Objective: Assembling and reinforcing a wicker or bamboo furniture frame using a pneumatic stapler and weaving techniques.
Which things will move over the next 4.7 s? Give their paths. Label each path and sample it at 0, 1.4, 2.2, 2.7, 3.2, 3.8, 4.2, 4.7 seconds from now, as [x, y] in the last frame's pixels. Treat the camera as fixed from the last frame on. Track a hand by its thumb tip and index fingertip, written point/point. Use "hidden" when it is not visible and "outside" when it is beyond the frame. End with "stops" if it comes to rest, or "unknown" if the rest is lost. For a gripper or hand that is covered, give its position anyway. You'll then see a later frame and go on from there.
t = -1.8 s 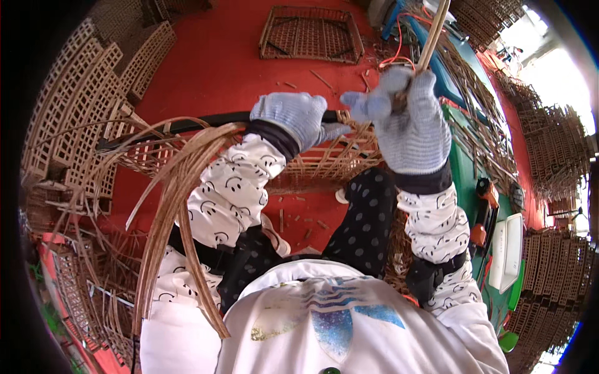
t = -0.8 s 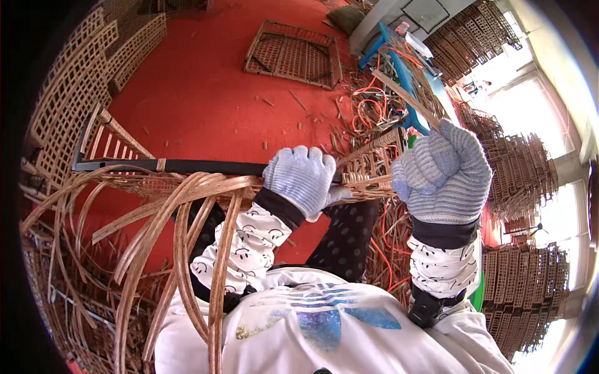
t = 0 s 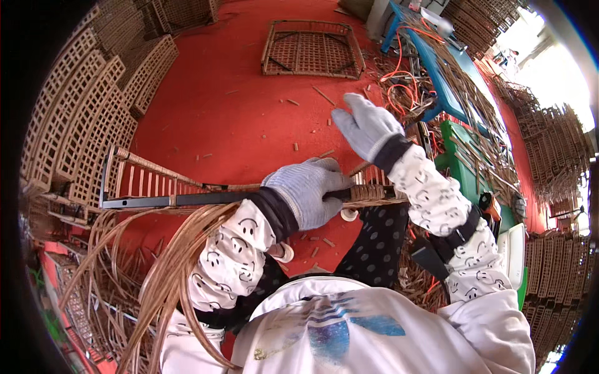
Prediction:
wicker furniture frame with black metal rail: [271, 194] [258, 204] [269, 209] [271, 209] [255, 201] [255, 200] [252, 205] [259, 215]
flat brown rattan binding strip: [359, 168] [343, 209] [318, 283] [338, 178] [338, 209] [339, 212] [341, 210] [318, 201]
left hand: [335, 202]/[345, 183] [334, 234]/[329, 210] [356, 201]/[347, 239] [320, 117]/[334, 137] [326, 237]/[319, 214] [333, 224]/[327, 212] [341, 214]/[339, 209] [340, 184]/[336, 203]
right hand: [334, 120]/[345, 110] [353, 212]/[350, 189] [347, 214]/[341, 185] [340, 214]/[338, 194] [347, 207]/[346, 192] [347, 210]/[341, 187] [342, 214]/[330, 188] [330, 218]/[348, 194]

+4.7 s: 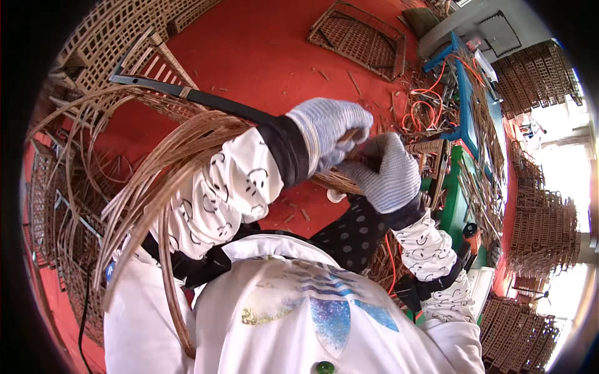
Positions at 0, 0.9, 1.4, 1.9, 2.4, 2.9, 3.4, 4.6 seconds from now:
wicker furniture frame with black metal rail: [276, 136] [272, 127] [268, 131] [265, 133] [274, 135] [290, 140] [296, 142] [320, 120]
flat brown rattan binding strip: [348, 137] [342, 164] [348, 172] [350, 160] [343, 160] [335, 161] [330, 156] [339, 116]
left hand: [375, 130]/[363, 146] [318, 189]/[332, 165] [350, 189]/[343, 175] [337, 168]/[339, 185] [340, 154]/[324, 154] [340, 153]/[330, 150] [333, 151]/[326, 152] [348, 116]/[339, 118]
right hand: [345, 166]/[369, 152] [351, 169]/[356, 151] [353, 172]/[349, 169] [345, 173]/[353, 163] [332, 171]/[352, 167] [328, 182]/[348, 165] [326, 179]/[344, 165] [453, 252]/[468, 253]

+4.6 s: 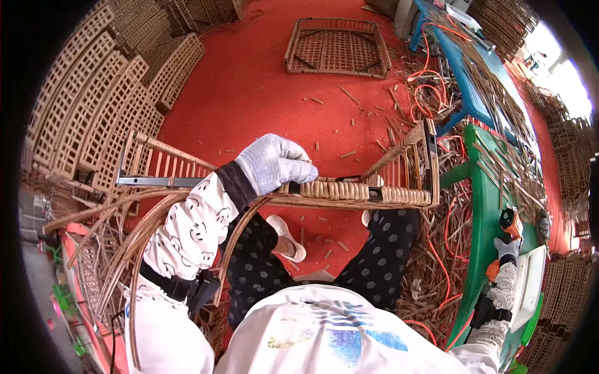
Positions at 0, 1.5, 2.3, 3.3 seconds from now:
wicker furniture frame with black metal rail: [290, 190] [269, 185] [266, 190] [316, 198]
orange pneumatic stapler: [507, 236] [450, 231] [445, 222] [517, 246]
left hand: [315, 174]/[310, 177] [341, 160]/[326, 162] [344, 160]/[332, 162] [323, 188]/[329, 174]
right hand: [498, 242]/[515, 236] [386, 302]/[397, 282] [366, 295]/[378, 266] [506, 258]/[507, 254]

